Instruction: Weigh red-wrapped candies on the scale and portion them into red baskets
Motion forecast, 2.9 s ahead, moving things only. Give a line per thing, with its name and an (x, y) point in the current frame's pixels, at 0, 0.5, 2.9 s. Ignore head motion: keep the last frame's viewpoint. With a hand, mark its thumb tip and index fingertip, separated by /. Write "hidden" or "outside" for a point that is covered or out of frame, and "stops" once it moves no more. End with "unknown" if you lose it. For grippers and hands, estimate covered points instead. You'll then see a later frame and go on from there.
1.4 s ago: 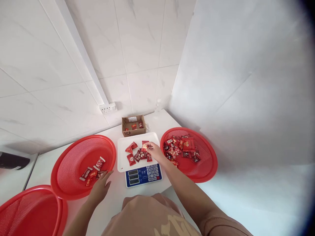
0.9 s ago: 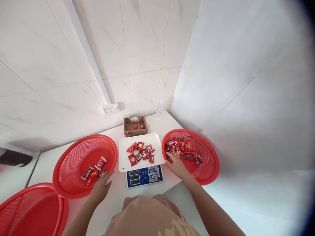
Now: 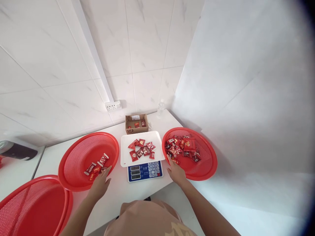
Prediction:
red perforated plastic basket: (90, 160) (88, 159) (80, 154)
left hand: (108, 177)/(110, 167) (102, 177)/(105, 171) (56, 186)/(72, 174)

